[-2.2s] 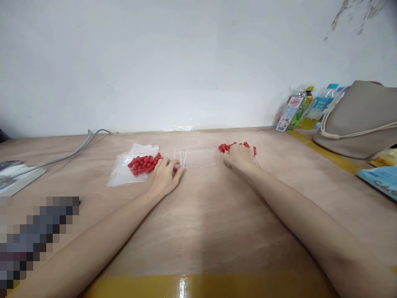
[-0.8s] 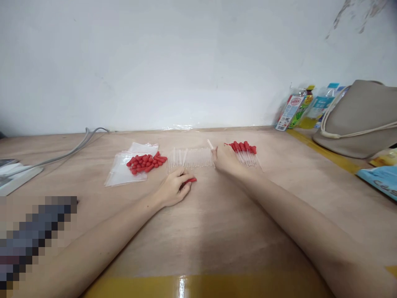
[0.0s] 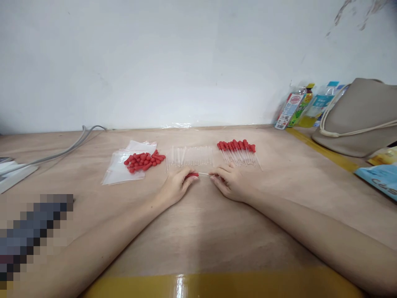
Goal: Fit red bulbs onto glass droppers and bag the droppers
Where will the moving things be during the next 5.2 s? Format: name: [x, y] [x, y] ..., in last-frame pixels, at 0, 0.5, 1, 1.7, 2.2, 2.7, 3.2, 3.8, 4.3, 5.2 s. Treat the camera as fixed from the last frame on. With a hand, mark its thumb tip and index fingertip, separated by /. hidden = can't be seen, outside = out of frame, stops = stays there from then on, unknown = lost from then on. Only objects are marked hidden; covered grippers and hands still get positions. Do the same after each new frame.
red rubber bulb: [193, 175] [195, 178] [195, 183] [195, 182] [227, 139] hidden hidden hidden hidden hidden
clear glass dropper tube: [207, 175] [208, 177] [207, 181] [205, 180] [231, 148] hidden hidden hidden hidden hidden
clear glass dropper tube: hidden hidden hidden hidden hidden hidden [211, 156] [212, 165] stops
left hand: [196, 177]/[197, 176] [199, 181]/[201, 180] [201, 185]/[201, 184] [201, 185]/[202, 183] [195, 180]/[197, 177] [195, 180]/[196, 180] [195, 180]/[196, 180] [190, 170]/[191, 170] [163, 155]/[165, 155] [193, 173]/[198, 171]
right hand: [213, 178]/[210, 176] [214, 178]/[209, 179] [210, 180]/[208, 183] [207, 181]/[209, 188] [232, 148]/[234, 155] [222, 149]/[226, 156] [212, 156]/[213, 157] [218, 169]/[215, 165] [217, 170]/[213, 167] [217, 170]/[216, 171]

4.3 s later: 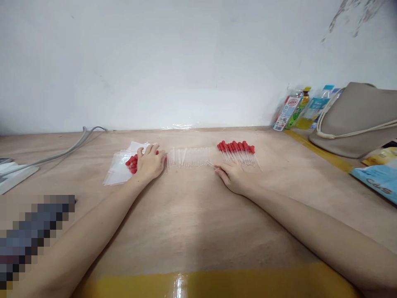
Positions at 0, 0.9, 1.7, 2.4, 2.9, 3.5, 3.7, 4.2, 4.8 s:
red rubber bulb: hidden [194, 172] [194, 174] [196, 182] [196, 180] [194, 181] [201, 171] [234, 144] hidden
clear glass dropper tube: [212, 166] [212, 168] [207, 175] [207, 180] [208, 179] [206, 181] [211, 173] hidden hidden
left hand: [164, 155]/[165, 156] [194, 173]/[199, 171] [199, 176]/[200, 174] [201, 183]/[202, 182] [200, 183]/[201, 180] [201, 184]/[201, 182] [199, 182]/[199, 166] [198, 181]/[199, 176] [197, 178]/[196, 176]
right hand: [217, 170]/[213, 168] [218, 171]/[217, 171] [213, 177]/[210, 178] [209, 180]/[213, 185] [209, 179]/[209, 181] [208, 181]/[211, 184] [214, 172]/[216, 175] [229, 148]/[233, 154] [210, 157]/[213, 154]

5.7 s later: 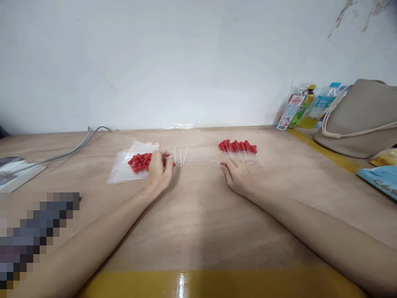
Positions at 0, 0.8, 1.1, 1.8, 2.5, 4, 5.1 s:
red rubber bulb: [173, 164] [192, 171] [195, 169] [195, 177] [195, 179] hidden hidden
clear glass dropper tube: [217, 163] [205, 172] [206, 171] [209, 177] [206, 178] hidden hidden
clear glass dropper tube: hidden hidden hidden hidden hidden [208, 156] [217, 164]
left hand: [172, 157]/[171, 155] [198, 172]/[194, 168] [197, 169]/[197, 168] [202, 179]/[202, 179] [203, 182]/[202, 180] [196, 179]/[195, 177] [161, 150]/[154, 150]
right hand: [224, 167]/[220, 166] [211, 177]/[210, 176] [212, 176]/[211, 176] [213, 177]/[210, 179] [208, 178]/[210, 185] [209, 153]/[213, 153] [221, 167]/[220, 162]

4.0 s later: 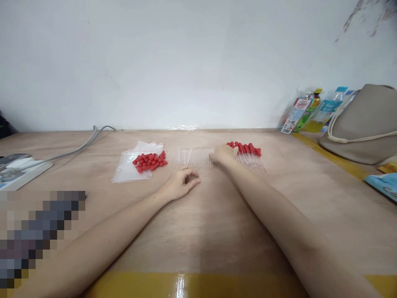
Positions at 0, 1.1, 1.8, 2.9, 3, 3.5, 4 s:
red rubber bulb: hidden hidden [163, 142] [197, 181] [197, 181] [196, 181] [194, 179]
clear glass dropper tube: [212, 158] [221, 166] [219, 167] [209, 180] [208, 180] [207, 180] [204, 178]
left hand: [199, 180]/[199, 178] [165, 151]/[158, 150] [167, 142]/[166, 146] [201, 183]/[202, 183] [201, 184]/[202, 184] [202, 184]/[202, 183] [201, 182]/[201, 181]
right hand: [213, 154]/[216, 155] [225, 169]/[224, 164] [224, 170]/[223, 170] [213, 181]/[212, 182] [214, 180]/[212, 182] [211, 179]/[213, 183] [206, 178]/[210, 184]

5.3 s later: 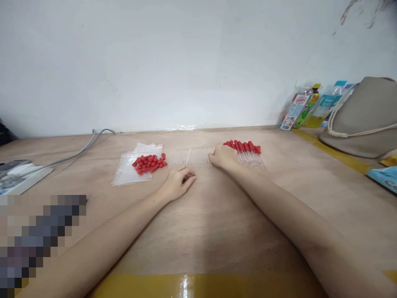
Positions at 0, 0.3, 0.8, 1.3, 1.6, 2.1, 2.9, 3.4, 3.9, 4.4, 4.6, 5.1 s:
red rubber bulb: hidden hidden hidden hidden [178, 146] [197, 172] [199, 178] [199, 182] [206, 170] [222, 142] hidden hidden
clear glass dropper tube: [210, 158] [208, 157] [216, 165] [220, 165] [219, 167] [213, 173] [212, 177] [211, 181] [216, 173] [224, 152] hidden hidden
left hand: [194, 178]/[195, 178] [195, 177]/[196, 177] [176, 159]/[175, 160] [167, 155]/[165, 158] [181, 149]/[183, 146] [200, 175]/[199, 169] [204, 181]/[205, 181] [205, 184]/[206, 183] [201, 182]/[201, 169] [203, 185]/[208, 180] stops
right hand: [211, 153]/[216, 154] [210, 156]/[212, 155] [221, 168]/[222, 169] [226, 169]/[222, 167] [225, 171]/[222, 170] [220, 177]/[217, 176] [218, 178]/[215, 180] [214, 180]/[218, 185] [221, 174]/[220, 178] [223, 148]/[226, 153] [224, 150]/[226, 154] [218, 155]/[219, 158]

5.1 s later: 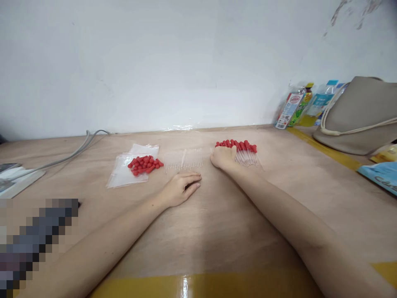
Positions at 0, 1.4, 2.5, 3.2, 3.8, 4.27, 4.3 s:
red rubber bulb: hidden hidden [194, 172] [195, 178] [195, 182] [195, 178] [197, 175]
clear glass dropper tube: [213, 157] [215, 167] [207, 172] [208, 178] [207, 181] [206, 178] [208, 176]
left hand: [199, 185]/[205, 179] [160, 163]/[162, 163] [198, 175]/[196, 170] [200, 182]/[201, 182] [201, 184]/[202, 184] [198, 181]/[197, 173] [197, 181]/[196, 170]
right hand: [215, 155]/[216, 158] [222, 171]/[219, 170] [214, 177]/[213, 178] [214, 177]/[211, 179] [210, 180]/[213, 185] [211, 178]/[213, 182] [212, 177]/[214, 181]

